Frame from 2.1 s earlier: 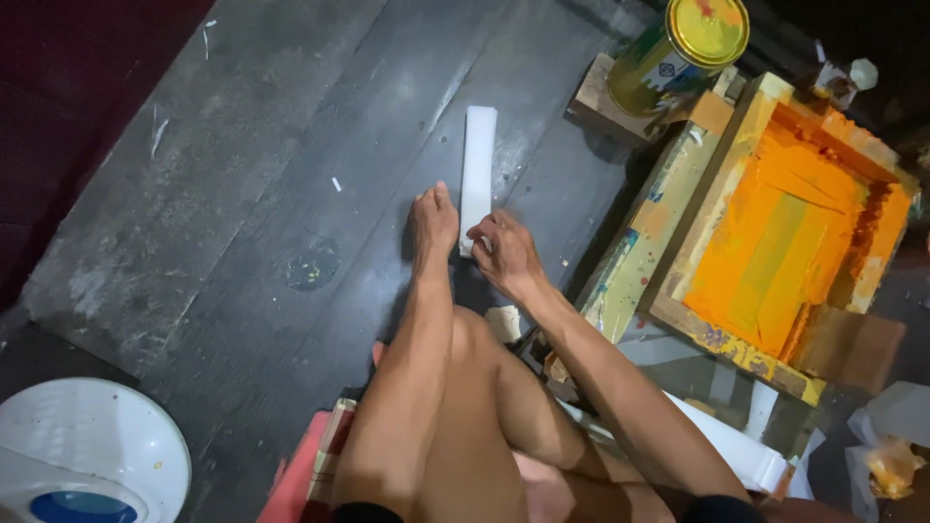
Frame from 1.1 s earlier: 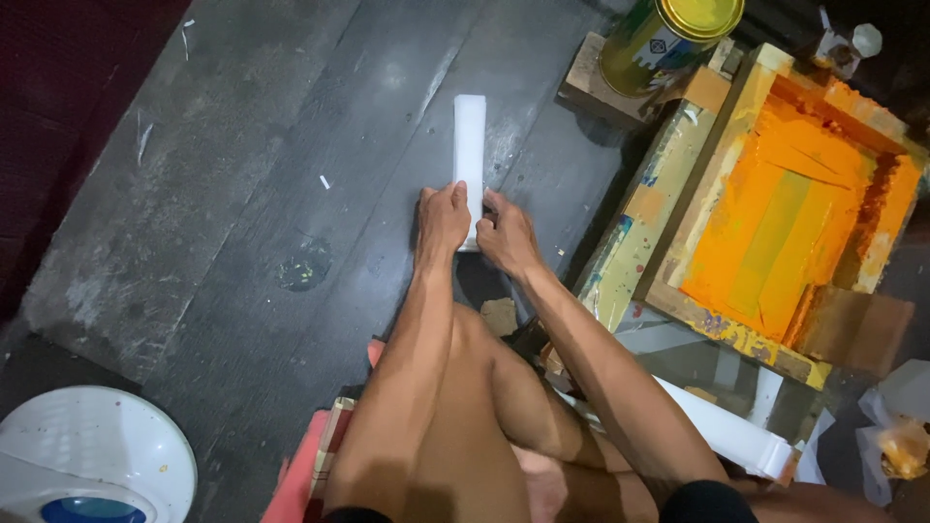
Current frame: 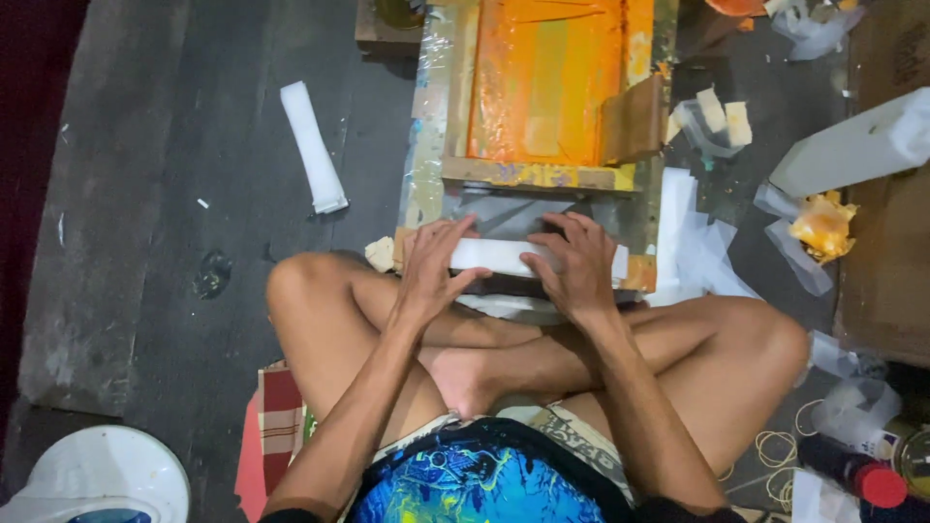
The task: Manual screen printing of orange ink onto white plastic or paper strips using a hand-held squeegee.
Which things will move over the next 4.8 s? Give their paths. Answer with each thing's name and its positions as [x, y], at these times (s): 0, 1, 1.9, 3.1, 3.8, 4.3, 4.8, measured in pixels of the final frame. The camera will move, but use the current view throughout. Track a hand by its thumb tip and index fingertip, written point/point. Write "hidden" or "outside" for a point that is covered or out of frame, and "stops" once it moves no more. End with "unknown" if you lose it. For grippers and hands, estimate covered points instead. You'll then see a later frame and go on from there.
wooden squeegee: [634, 122] [634, 122] [634, 122] [634, 122] [634, 122] [634, 122] [618, 142]
wooden printing screen with orange ink: [549, 76] [549, 76] [558, 54] outside [568, 11] [553, 60] [544, 80]
translucent white strip: [526, 259] [529, 236] [554, 212] [538, 136] [537, 148] hidden hidden
left hand: [491, 274]/[476, 217] [483, 210]/[490, 207] [468, 159]/[449, 131] [469, 58]/[436, 27] [474, 93]/[441, 61] [464, 178]/[446, 152] [485, 126]/[448, 109]
right hand: [520, 256]/[530, 241] [572, 255]/[578, 239] [620, 242]/[606, 227] [503, 218]/[526, 179] [519, 239]/[536, 195] [530, 239]/[541, 200] [600, 160]/[651, 122]

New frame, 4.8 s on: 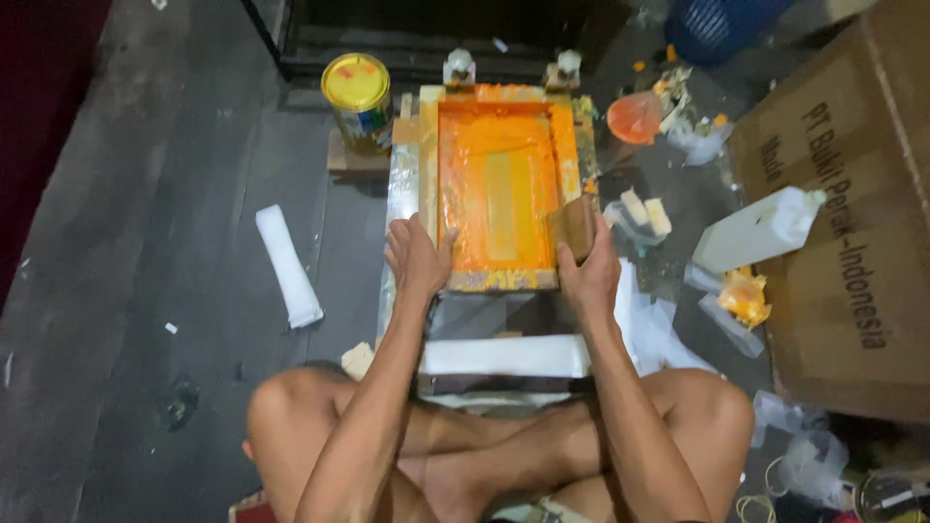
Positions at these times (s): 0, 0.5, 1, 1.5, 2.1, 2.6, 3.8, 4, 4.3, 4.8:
wooden squeegee: [573, 228] [489, 127] [491, 221] [495, 152] [485, 215] [490, 172] [507, 149] [500, 121] [496, 190] [497, 205]
wooden printing screen with orange ink: [501, 189] [494, 165] stops
left hand: [455, 228]/[420, 216] [442, 207]/[418, 194] [439, 204]/[417, 192] [438, 196]/[419, 194] stops
right hand: [559, 248]/[597, 214] [500, 155]/[490, 142] [516, 252]/[495, 240] [520, 188]/[497, 176] [514, 251]/[492, 239] [518, 213]/[494, 201] [513, 184]/[512, 167] [509, 154]/[506, 139] [510, 219]/[507, 207] [514, 239]/[513, 225]

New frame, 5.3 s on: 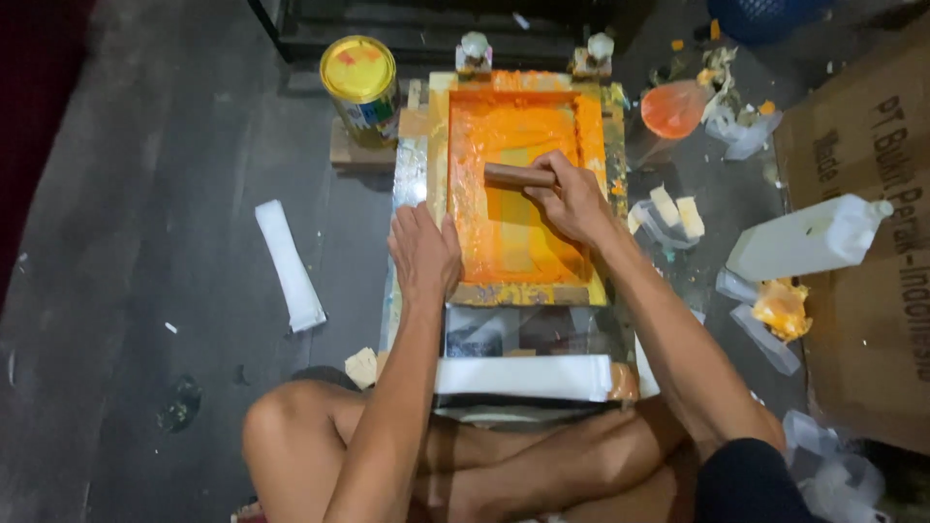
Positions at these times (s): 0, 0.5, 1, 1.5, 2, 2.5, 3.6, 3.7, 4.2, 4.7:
wooden squeegee: [519, 176] [525, 271] [522, 160] [524, 275] [527, 246] [520, 221] [518, 169] [519, 203] [527, 282] [515, 161]
right hand: [532, 186]/[534, 171] [541, 273]/[536, 265] [535, 169]/[531, 154] [540, 272]/[535, 266] [548, 256]/[535, 243] [533, 227]/[529, 211] [530, 180]/[529, 163] [532, 211]/[528, 195] [549, 282]/[537, 276] [528, 177]/[526, 158]

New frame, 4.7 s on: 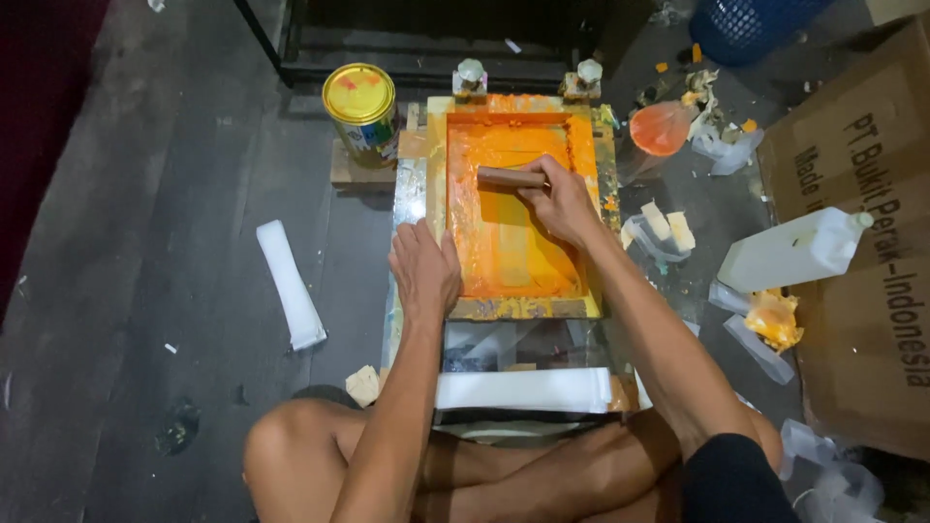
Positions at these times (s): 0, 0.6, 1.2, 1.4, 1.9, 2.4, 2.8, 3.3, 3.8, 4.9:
wooden squeegee: [511, 177] [523, 296] [518, 189] [518, 253] [526, 293] [522, 196] [528, 295] [526, 210] [519, 264] [519, 240]
right hand: [524, 192]/[522, 174] [538, 297]/[534, 290] [532, 203]/[532, 188] [531, 261]/[528, 246] [550, 305]/[535, 292] [534, 205]/[534, 194] [552, 295]/[544, 289] [539, 225]/[529, 205] [537, 268]/[524, 256] [532, 251]/[523, 237]

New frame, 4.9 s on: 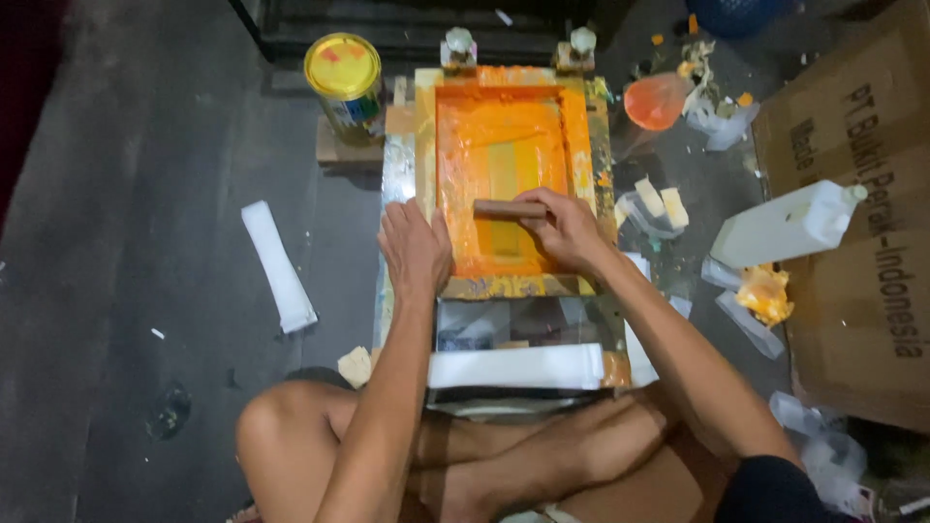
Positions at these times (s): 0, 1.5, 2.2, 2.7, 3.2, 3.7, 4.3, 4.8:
wooden squeegee: [510, 209] [517, 284] [508, 144] [516, 286] [517, 190] [508, 235] [513, 236] [504, 209]
right hand: [524, 221]/[514, 206] [536, 269]/[525, 259] [525, 163]/[514, 145] [547, 279]/[526, 265] [535, 206]/[524, 192] [530, 240]/[517, 223] [530, 239]/[516, 227] [526, 217]/[515, 200]

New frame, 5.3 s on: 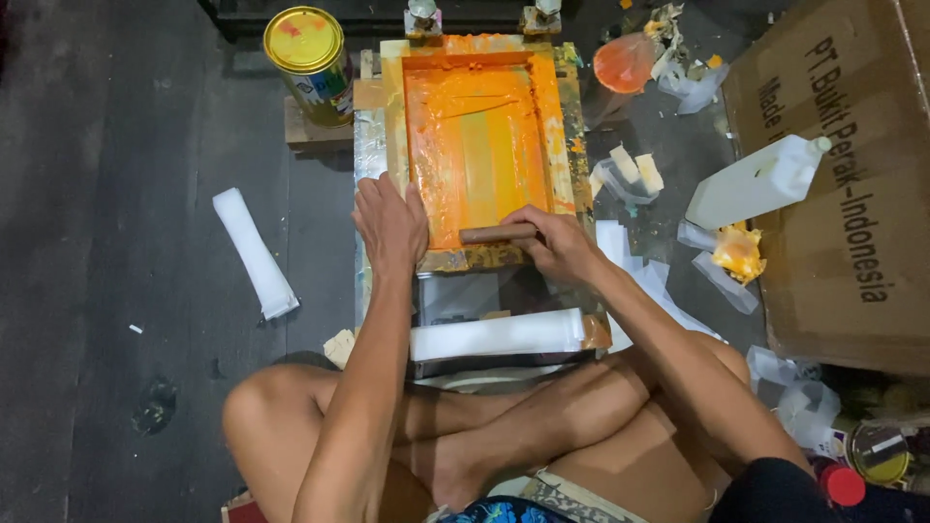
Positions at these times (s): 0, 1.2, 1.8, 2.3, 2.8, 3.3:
wooden squeegee: [498, 234] [611, 243] [652, 207] stops
wooden printing screen with orange ink: [478, 151] [504, 170] [518, 155] [513, 164] [466, 190] [389, 205]
translucent white strip: hidden hidden [496, 232] [543, 303] [500, 283] [185, 218]
left hand: [411, 185]/[393, 180] [452, 282]/[418, 237] [432, 209]/[378, 162] [444, 241]/[389, 194] [436, 279]/[408, 243] [228, 300]/[231, 291]
right hand: [517, 236]/[508, 228] [589, 246]/[611, 232] [503, 313]/[500, 291] [598, 304]/[597, 315] [550, 271]/[551, 245] [175, 190]/[166, 187]

